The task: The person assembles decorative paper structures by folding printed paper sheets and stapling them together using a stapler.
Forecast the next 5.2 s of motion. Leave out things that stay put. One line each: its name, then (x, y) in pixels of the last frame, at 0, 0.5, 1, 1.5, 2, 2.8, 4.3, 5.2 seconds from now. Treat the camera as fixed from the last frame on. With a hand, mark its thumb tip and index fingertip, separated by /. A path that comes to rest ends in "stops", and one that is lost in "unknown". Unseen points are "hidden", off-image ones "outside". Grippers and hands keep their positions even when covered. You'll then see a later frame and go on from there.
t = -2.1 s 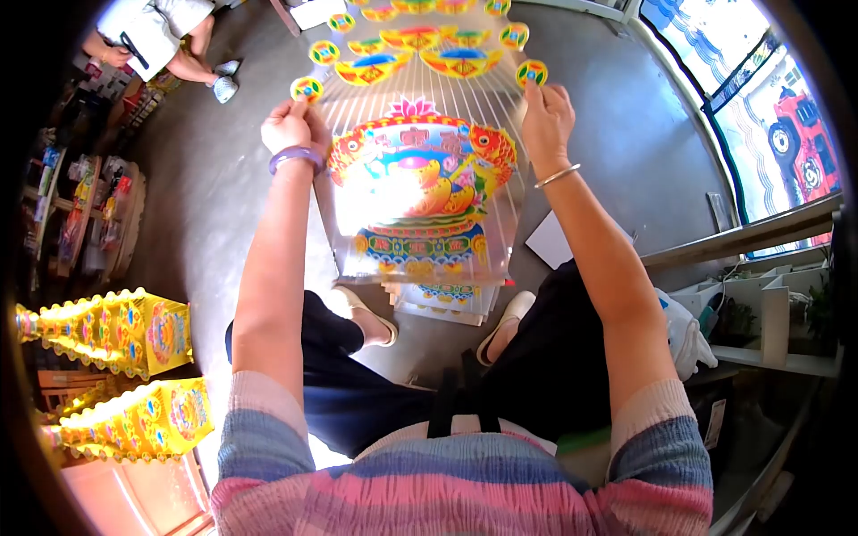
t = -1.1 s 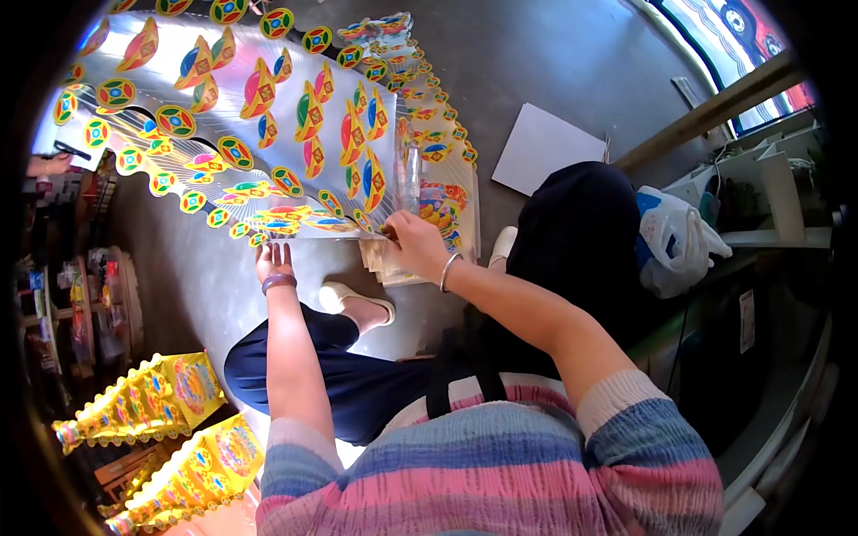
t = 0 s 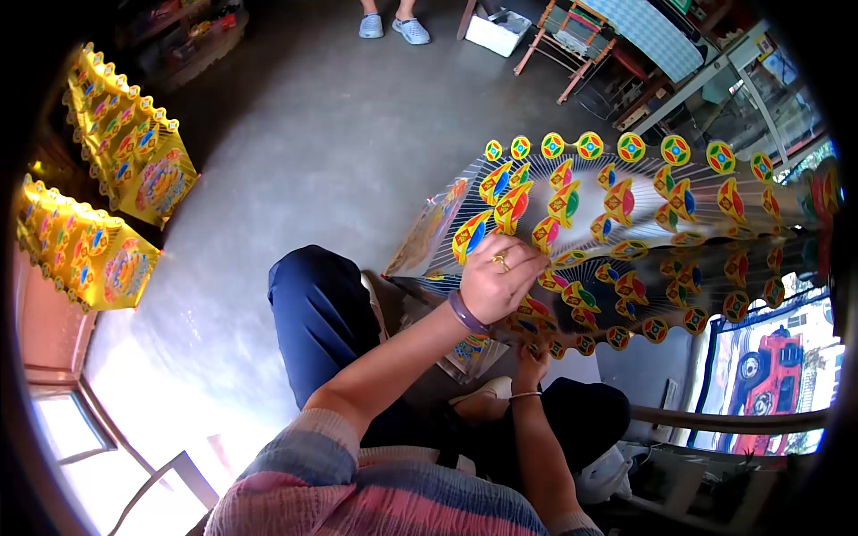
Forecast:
silver printed paper tower: (590, 241) (570, 228) (517, 162) (218, 113) (153, 176) (156, 168) stops
folded silver printed paper sheet: (472, 356) (472, 356) (472, 356) (472, 356) (472, 356) (544, 308) (575, 301) (608, 341)
left hand: (535, 268)/(544, 260) (520, 264)/(531, 252) (450, 199)/(454, 192) (148, 222)/(146, 224) (122, 244)/(121, 244) (342, 185)/(344, 160) (495, 336)/(489, 328) (465, 329)/(445, 305)
right hand: (527, 345)/(536, 337) (514, 334)/(520, 326) (477, 289)/(483, 280) (306, 207)/(311, 183) (443, 271)/(444, 264) (508, 367)/(512, 364) (500, 319)/(502, 326) (639, 373)/(635, 370)

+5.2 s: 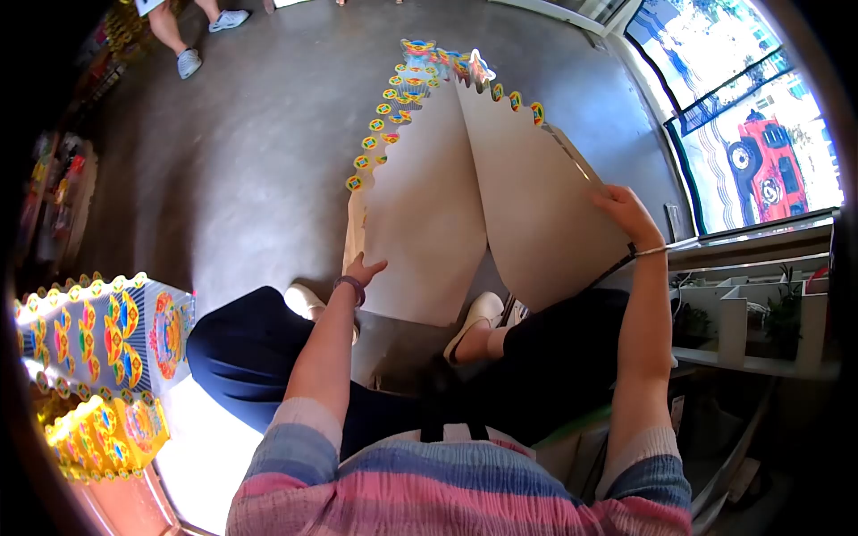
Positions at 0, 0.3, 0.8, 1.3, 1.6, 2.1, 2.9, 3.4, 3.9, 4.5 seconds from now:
folded silver printed paper sheet: (469, 194) (486, 176) (461, 163) (456, 169) (457, 176) (460, 177) (463, 184) (449, 191) (446, 194) (425, 192)
left hand: (386, 264)/(359, 252) (384, 260)/(371, 252) (382, 158)/(381, 153) (374, 183)/(376, 178) (363, 182)/(366, 178) (369, 190)/(372, 186) (363, 203)/(362, 199) (359, 209)/(359, 200) (354, 216)/(354, 209) (319, 187)/(316, 182)
right hand: (595, 201)/(588, 199) (611, 205)/(604, 202) (562, 185)/(562, 184) (504, 221)/(507, 220) (510, 228)/(508, 226) (503, 231)/(504, 225) (494, 241)/(492, 236) (493, 241)/(489, 237) (490, 250)/(484, 239) (493, 230)/(495, 222)

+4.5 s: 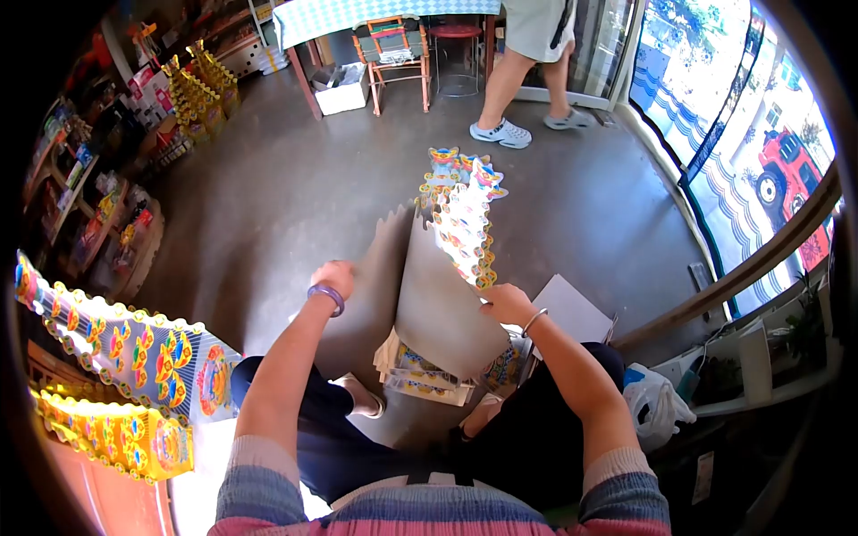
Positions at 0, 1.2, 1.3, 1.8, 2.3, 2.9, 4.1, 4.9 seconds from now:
folded silver printed paper sheet: (418, 279) (425, 265) (426, 263) (422, 269) (417, 269) (418, 268) (438, 270) (444, 290)
left hand: (348, 276)/(347, 272) (357, 277)/(359, 275) (353, 275)/(355, 274) (355, 283)/(358, 281) (355, 286)/(358, 283) (355, 288)/(359, 285) (381, 300)/(380, 296) (385, 311)/(383, 306)
right hand: (485, 309)/(489, 303) (460, 315)/(461, 310) (461, 314)/(461, 308) (458, 322)/(459, 315) (452, 327)/(455, 315) (444, 323)/(453, 318) (578, 195)/(585, 194) (519, 325)/(528, 326)

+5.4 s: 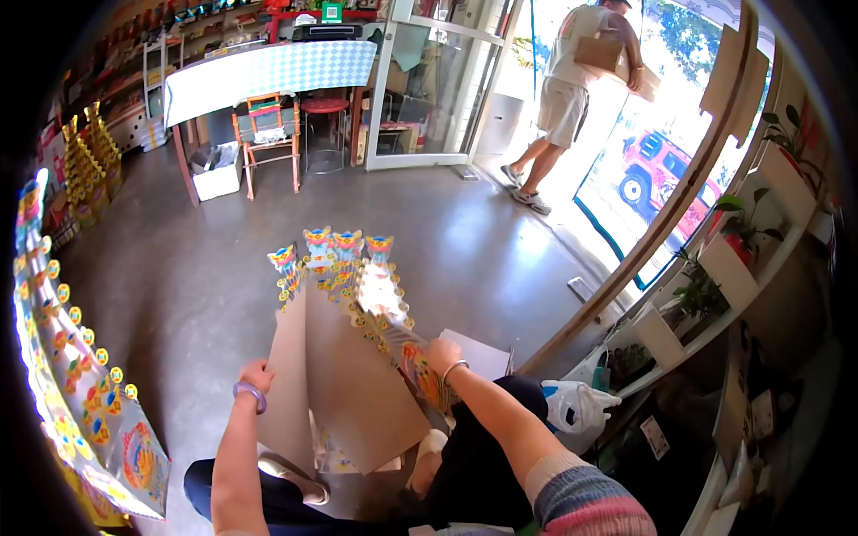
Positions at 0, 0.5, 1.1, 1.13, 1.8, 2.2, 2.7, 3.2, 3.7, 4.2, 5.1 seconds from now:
folded silver printed paper sheet: (342, 359) (339, 360) (346, 365) (348, 361) (352, 361) (350, 363) (347, 366) (327, 357) (301, 364) (296, 377) (315, 362)
left hand: (272, 372)/(269, 366) (276, 385)/(277, 384) (255, 375)/(251, 374) (255, 374)/(252, 374) (262, 385)/(258, 361) (264, 383)/(268, 371) (255, 379)/(260, 368) (280, 364)/(279, 368) (273, 378)/(273, 379) (261, 398)/(256, 402) (254, 398)/(253, 386)
right hand: (431, 351)/(433, 353) (417, 378)/(421, 377) (457, 318)/(460, 322) (460, 318)/(463, 321) (455, 333)/(458, 334) (442, 330)/(451, 330) (491, 256)/(495, 259) (346, 327)/(350, 327) (270, 409)/(279, 408) (366, 375)/(380, 364) (361, 393)/(364, 390)

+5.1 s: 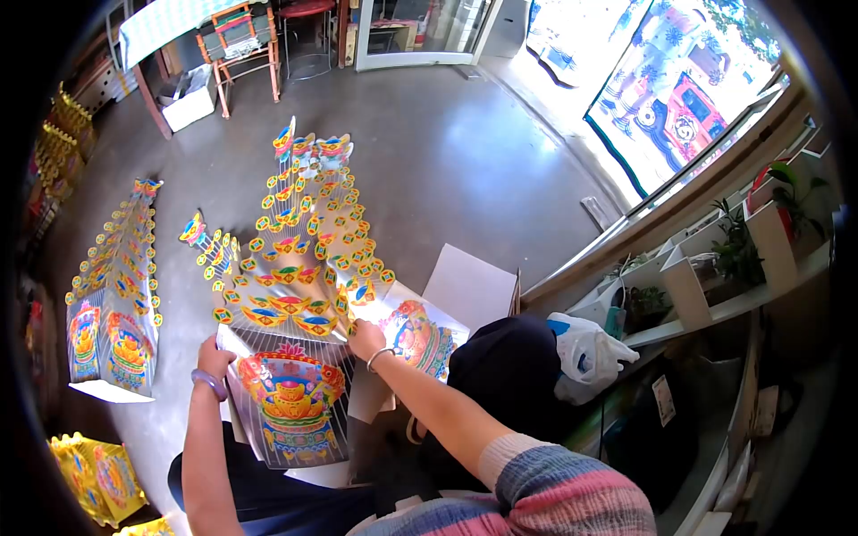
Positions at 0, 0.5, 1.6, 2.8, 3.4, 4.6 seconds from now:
folded silver printed paper sheet: (298, 301) (288, 280) (349, 303) (368, 258) (368, 269) (368, 273)
left hand: (232, 356)/(230, 341) (234, 275)/(241, 246) (294, 401)/(327, 371) (328, 333)/(344, 321) (329, 350)/(343, 338) (322, 352)/(329, 338)
right hand: (354, 333)/(357, 328) (335, 331)/(339, 327) (362, 286)/(376, 290) (447, 262)/(434, 263) (450, 252)/(456, 254) (441, 247)/(444, 248)

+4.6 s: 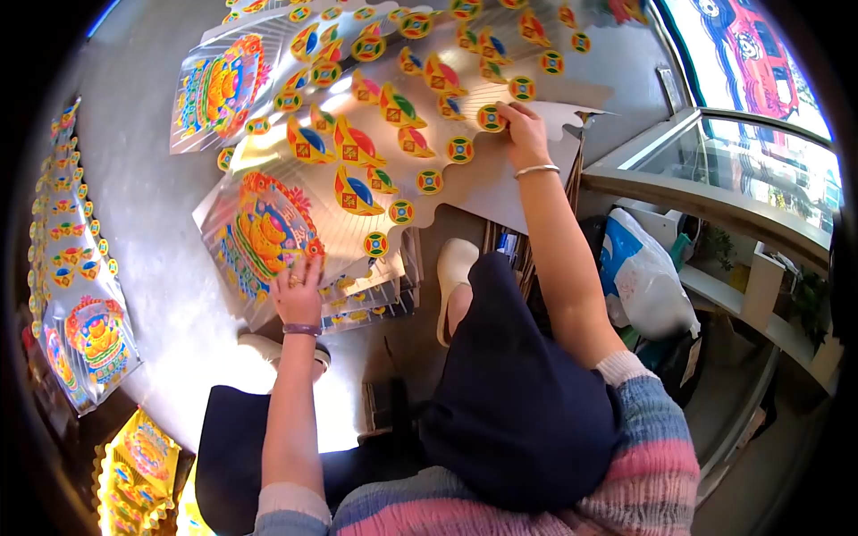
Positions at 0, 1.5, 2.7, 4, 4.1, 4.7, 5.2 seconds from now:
folded silver printed paper sheet: (369, 147) (403, 144) (373, 154) (373, 157) stops
left hand: (311, 279)/(317, 258) (325, 218)/(333, 219) (350, 215)/(342, 212) (355, 211)/(345, 208) stops
right hand: (497, 105)/(499, 106) (525, 109)/(532, 104) (399, 181)/(402, 188) (404, 175)/(402, 180) stops

